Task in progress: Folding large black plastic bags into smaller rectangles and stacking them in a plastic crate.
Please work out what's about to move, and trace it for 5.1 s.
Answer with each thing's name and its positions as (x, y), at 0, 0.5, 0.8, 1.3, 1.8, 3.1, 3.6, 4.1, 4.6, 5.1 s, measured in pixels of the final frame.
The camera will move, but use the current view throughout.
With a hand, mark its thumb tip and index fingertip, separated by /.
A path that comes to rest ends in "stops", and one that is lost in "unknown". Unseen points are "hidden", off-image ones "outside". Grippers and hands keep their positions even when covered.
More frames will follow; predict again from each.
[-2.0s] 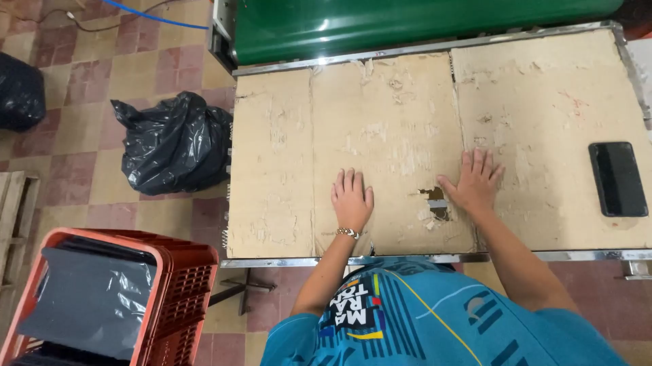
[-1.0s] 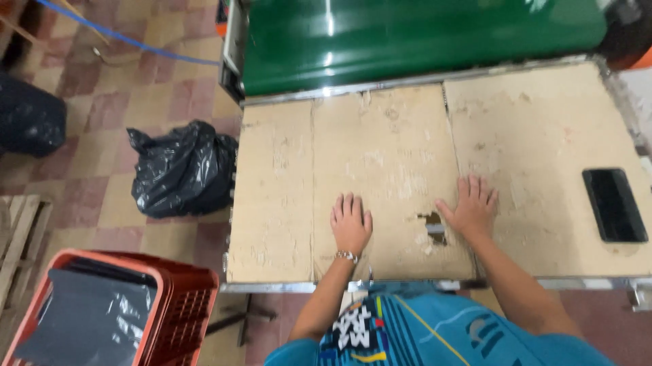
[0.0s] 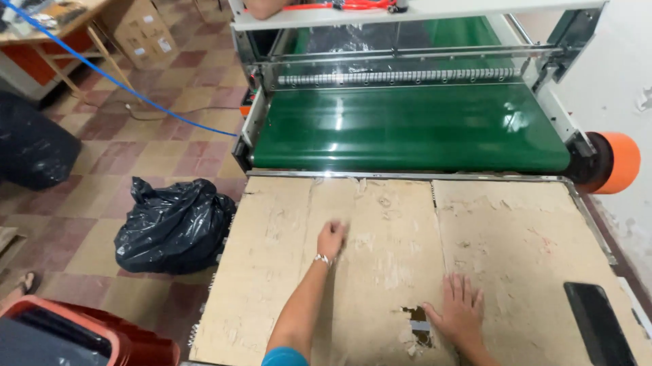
black plastic bag bundle: (354, 39) (354, 39) (354, 39) (380, 154) (398, 357) outside outside outside outside outside
left hand: (344, 224)/(341, 228) (356, 185)/(360, 191) (350, 171)/(358, 174) (347, 184)/(344, 193) (302, 355)/(325, 347) outside outside outside outside outside
right hand: (423, 305)/(446, 276) (425, 306)/(448, 277) (424, 302)/(447, 274) (426, 302)/(448, 278) (534, 312)/(496, 284) outside outside outside outside outside

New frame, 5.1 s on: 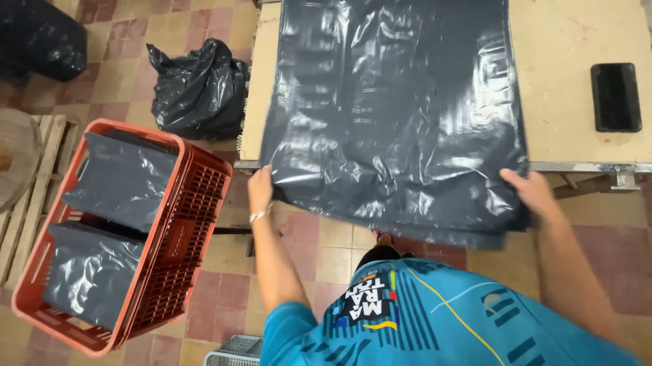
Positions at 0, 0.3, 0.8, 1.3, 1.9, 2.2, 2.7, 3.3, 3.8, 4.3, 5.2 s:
black plastic bag bundle: (395, 112) (397, 132) (416, 42) (400, 31) (399, 62) (401, 80) (399, 84) (399, 68) (398, 62) (394, 46) (392, 51)
left hand: (268, 167)/(274, 179) (190, 243)/(192, 218) (277, 61)/(275, 38) (281, 120)/(279, 128) (276, 131)/(270, 133) (281, 139)/(275, 143) (273, 144)/(273, 147) (275, 137)/(277, 141) (330, 141)/(324, 127) (384, 106)/(383, 81) outside/(364, 8)

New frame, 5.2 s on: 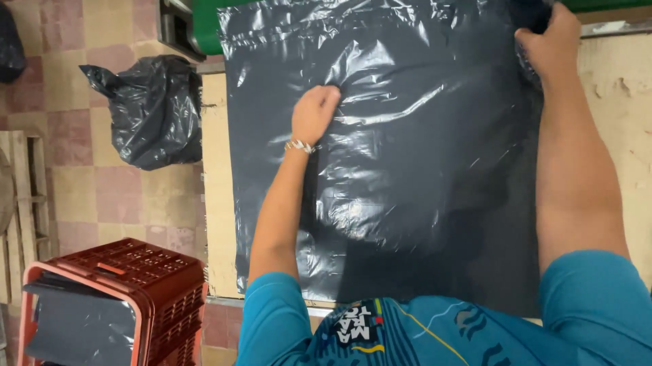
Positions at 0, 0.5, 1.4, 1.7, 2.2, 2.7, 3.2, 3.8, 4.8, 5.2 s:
black plastic bag bundle: (382, 153) (379, 189) (394, 197) (393, 183) (390, 235) (392, 232) (404, 225) (402, 230) (451, 235) (450, 236)
left hand: (335, 92)/(340, 97) (231, 102)/(245, 110) (253, 124)/(253, 106) (219, 113)/(211, 113) (240, 270)/(241, 271) (333, 268)/(320, 241) (319, 223)/(305, 197) (276, 264)/(254, 236) (365, 225)/(357, 231) (371, 228)/(361, 233)
right hand: (519, 26)/(534, 11) (554, 137)/(529, 142) (504, 109)/(505, 92) unknown

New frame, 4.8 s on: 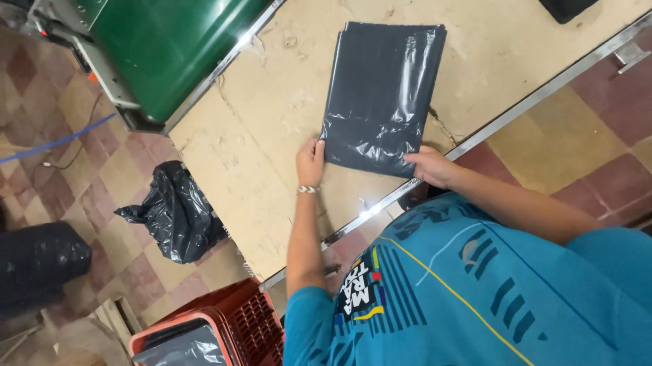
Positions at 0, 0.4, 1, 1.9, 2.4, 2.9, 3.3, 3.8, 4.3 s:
black plastic bag bundle: (382, 99) (379, 101) (383, 105) (336, 176) outside outside outside outside outside
left hand: (321, 141)/(321, 151) (322, 136)/(320, 146) (336, 76)/(324, 81) (281, 267)/(270, 263) outside unknown
right hand: (400, 155)/(395, 150) (404, 146)/(411, 150) (431, 108)/(436, 106) (344, 118)/(334, 113) (239, 361)/(237, 349) outside outside outside outside

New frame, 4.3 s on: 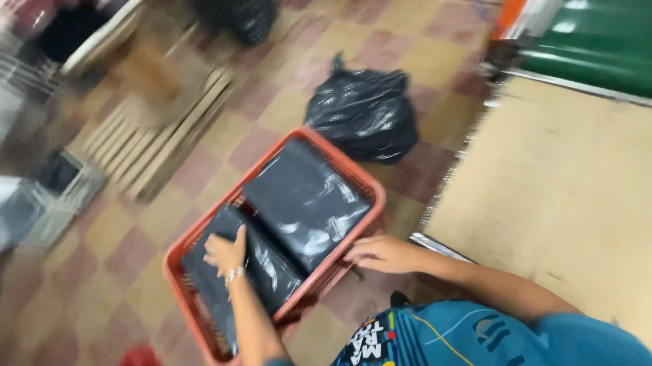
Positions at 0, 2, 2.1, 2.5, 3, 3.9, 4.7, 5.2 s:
black plastic bag bundle: (239, 274) (248, 240) stops
left hand: (244, 225)/(213, 233) (490, 252)/(481, 246) (420, 256)/(409, 250) (506, 275)/(476, 260) (496, 280)/(489, 258) (521, 186)/(511, 190) (493, 239)/(482, 224) (607, 237)/(605, 208)
right hand: (359, 263)/(348, 260) outside outside outside unknown

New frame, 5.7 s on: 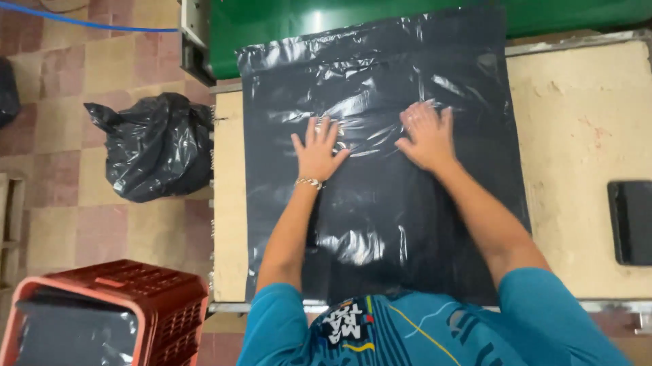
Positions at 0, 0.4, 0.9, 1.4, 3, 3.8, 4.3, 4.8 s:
black plastic bag bundle: (385, 163) (379, 155) (383, 158) (382, 192) (416, 221) (417, 222) (416, 214) (408, 207)
left hand: (349, 153)/(338, 126) (359, 142)/(350, 121) (260, 99)/(293, 101) (251, 145)/(251, 138) (223, 200)/(228, 192) (364, 246)/(365, 225) (316, 227)/(300, 204) (355, 203)/(329, 169)
right hand: (400, 141)/(404, 115) (470, 60)/(507, 42) (502, 90)/(514, 83) (520, 132)/(522, 123) (556, 180)/(566, 181) (373, 257)/(379, 226) (427, 221)/(459, 189) (418, 187)/(439, 157)

